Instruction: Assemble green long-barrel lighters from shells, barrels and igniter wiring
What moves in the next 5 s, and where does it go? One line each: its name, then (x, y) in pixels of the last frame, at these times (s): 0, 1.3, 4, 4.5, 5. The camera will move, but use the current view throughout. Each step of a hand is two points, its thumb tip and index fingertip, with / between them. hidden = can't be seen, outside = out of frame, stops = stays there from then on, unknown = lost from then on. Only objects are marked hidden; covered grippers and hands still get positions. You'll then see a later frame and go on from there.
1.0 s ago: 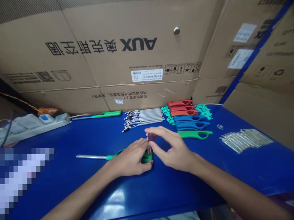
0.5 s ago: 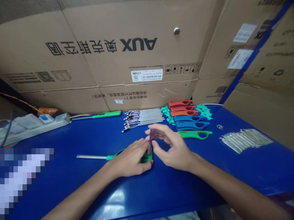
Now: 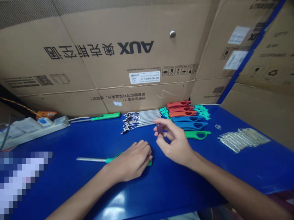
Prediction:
green long-barrel lighter body: (133, 160) (132, 160) hidden (157, 156) (155, 159)
small purple-handled screwdriver: (160, 131) (190, 121) hidden (174, 156) (164, 155)
metal barrel with igniter wiring: (92, 159) (87, 162) hidden (116, 148) (108, 158)
left hand: (151, 157)/(149, 159) (146, 135)/(140, 142) (167, 128)/(166, 123) (148, 160)/(150, 151) (146, 161)/(145, 159)
right hand: (159, 137)/(153, 123) (179, 124)/(180, 129) unknown

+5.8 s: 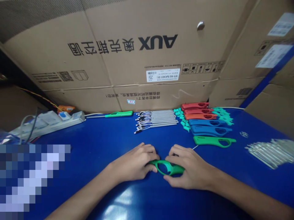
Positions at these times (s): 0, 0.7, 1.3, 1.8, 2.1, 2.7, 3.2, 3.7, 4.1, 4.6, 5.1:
green long-barrel lighter body: (170, 167) (168, 167) (168, 164) (173, 167) (172, 170) (166, 168) (167, 168) (167, 169) (163, 169) (168, 169) (168, 168)
small purple-handled screwdriver: (193, 149) (192, 149) (178, 161) (181, 151) (180, 150) (182, 165) (183, 164) (181, 165) (192, 158) outside outside
green lighter shell cover: hidden hidden (167, 158) (170, 145) (171, 148) stops
clear lighter gas tank: hidden hidden hidden (178, 164) (178, 164) (172, 164) (171, 161) (171, 162) (185, 157) outside (291, 146)
teal plastic trigger: hidden (168, 166) (160, 166) (155, 166) stops
metal barrel with igniter wiring: hidden hidden hidden (145, 159) (117, 159) (112, 163) (113, 163) (113, 163) (106, 164) (113, 164) (110, 164)
left hand: (157, 170)/(160, 166) (156, 167)/(160, 159) (154, 164)/(159, 156) (156, 164)/(158, 149) (155, 165)/(159, 164) (158, 167)/(159, 165) (158, 164)/(161, 164) (158, 163)/(158, 167) (153, 155)/(153, 160) (159, 157)/(163, 158) (156, 156)/(161, 156)
right hand: (166, 177)/(169, 169) (165, 175)/(171, 171) (167, 165)/(167, 160) (167, 148)/(168, 143) (167, 152)/(170, 148) (169, 167)/(166, 168) (170, 164)/(168, 165) (170, 166)/(168, 168) (179, 158)/(179, 161) (290, 147)/(293, 149) (284, 146)/(286, 148)

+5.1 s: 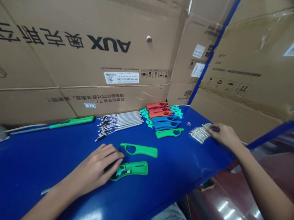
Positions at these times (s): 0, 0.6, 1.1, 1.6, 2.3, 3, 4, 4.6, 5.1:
green long-barrel lighter body: (131, 169) (129, 171) (123, 169) (123, 172) (130, 168) (130, 168) (125, 158) (126, 161) (126, 161)
small purple-handled screwdriver: (217, 130) (147, 160) (135, 163) (134, 167) (164, 119) (181, 106) (140, 155) (140, 144) (131, 138)
teal plastic trigger: (120, 171) (120, 171) (120, 167) (117, 170) (151, 118) (173, 108) hidden hidden hidden
metal barrel with igniter wiring: (48, 191) (92, 172) (48, 189) (40, 198) (98, 170) (95, 170) (91, 153) (109, 134) (109, 135)
left hand: (118, 161)/(125, 159) (94, 176)/(104, 167) (117, 173)/(120, 168) (111, 177)/(115, 172) (115, 160)/(118, 146) (84, 175)/(93, 170) (94, 153)/(93, 154) (105, 135)/(102, 132) (113, 137)/(112, 136)
right hand: (207, 129)/(208, 129) (136, 166)/(139, 163) (126, 174)/(130, 172) (126, 176)/(131, 175) (157, 120)/(155, 122) (173, 109)/(173, 109) (134, 161)/(136, 161) (131, 146)/(128, 138) (125, 136)/(125, 136)

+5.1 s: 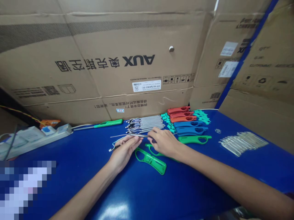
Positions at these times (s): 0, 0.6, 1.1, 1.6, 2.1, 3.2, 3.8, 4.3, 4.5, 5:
green long-barrel lighter body: (151, 160) (151, 160) (151, 160) (151, 160) (155, 162) (153, 158) (153, 157) (153, 156) (153, 154) (151, 195)
small purple-handled screwdriver: (155, 141) hidden hidden (167, 147) (167, 149) (162, 154) (161, 151) (164, 154) (165, 155) (178, 157)
green lighter shell cover: (157, 150) (157, 150) (157, 150) (156, 153) (151, 152) hidden hidden hidden hidden hidden
metal barrel with igniter wiring: (137, 136) (143, 134) (143, 133) (150, 132) stops
left hand: (140, 137)/(139, 137) (129, 143)/(126, 140) (128, 142)/(126, 143) (128, 142)/(128, 139) (135, 157)/(141, 148) (134, 159)/(137, 159) (135, 160)/(135, 164) (136, 156)/(137, 157) (139, 151)/(140, 150) (147, 159)/(146, 165)
right hand: (150, 138)/(149, 138) (155, 137)/(154, 131) (152, 134)/(152, 129) (169, 158)/(161, 150) (168, 162)/(160, 153) (161, 161)/(153, 156) (161, 161)/(154, 155) (159, 161)/(155, 153) (158, 161)/(157, 156) (163, 187)/(159, 189)

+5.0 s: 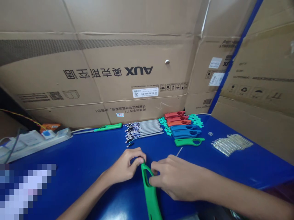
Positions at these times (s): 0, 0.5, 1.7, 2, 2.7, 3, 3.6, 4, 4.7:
green long-barrel lighter body: (151, 193) (181, 152) (191, 141) (188, 141) (188, 141) (188, 141) (186, 140) (190, 136) (190, 136)
green long-barrel lighter: (106, 128) (106, 128) (106, 128) (106, 128) (106, 128) (106, 128) (106, 128) (108, 127) (154, 154)
small purple-handled screwdriver: (175, 156) hidden hidden hidden hidden hidden (207, 146) (212, 156) (170, 132)
left hand: (147, 158)/(145, 165) (148, 162)/(153, 162) (148, 168)/(149, 167) (147, 168)/(147, 168) (147, 169)/(147, 169) (147, 169)/(146, 169) (134, 147)/(134, 147) (111, 132)/(110, 127) (150, 159)/(153, 152)
right hand: (162, 183)/(158, 186) (193, 155)/(192, 158) (203, 147)/(206, 151) (196, 145)/(198, 147) (195, 144)/(197, 147) (195, 144)/(197, 147) (198, 146)/(196, 141) (196, 155)/(193, 152) (168, 112)/(166, 122)

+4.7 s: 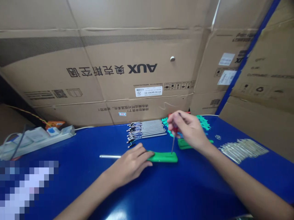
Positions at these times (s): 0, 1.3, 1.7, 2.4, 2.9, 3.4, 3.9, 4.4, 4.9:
green long-barrel lighter: (155, 158) (150, 158) (149, 157) (148, 158) (148, 159) (149, 159) (149, 159) (150, 159) (145, 163)
small purple-handled screwdriver: (174, 136) (169, 139) (167, 139) (167, 140) (166, 140) (167, 140) (166, 139) (178, 131) (175, 137)
left hand: (152, 162)/(155, 156) (145, 164)/(142, 164) (144, 163)/(142, 162) (143, 164)/(139, 166) (143, 165)/(139, 167) (144, 165)/(140, 167) (145, 165)/(141, 166) (141, 158)/(142, 163) (139, 160)/(135, 169)
right hand: (172, 113)/(170, 124) (161, 132)/(165, 139) (160, 133)/(164, 139) (162, 139)/(160, 136) (160, 143)/(163, 140) (162, 143)/(161, 139) (165, 140)/(159, 135) (175, 129)/(166, 127) (170, 134)/(161, 134)

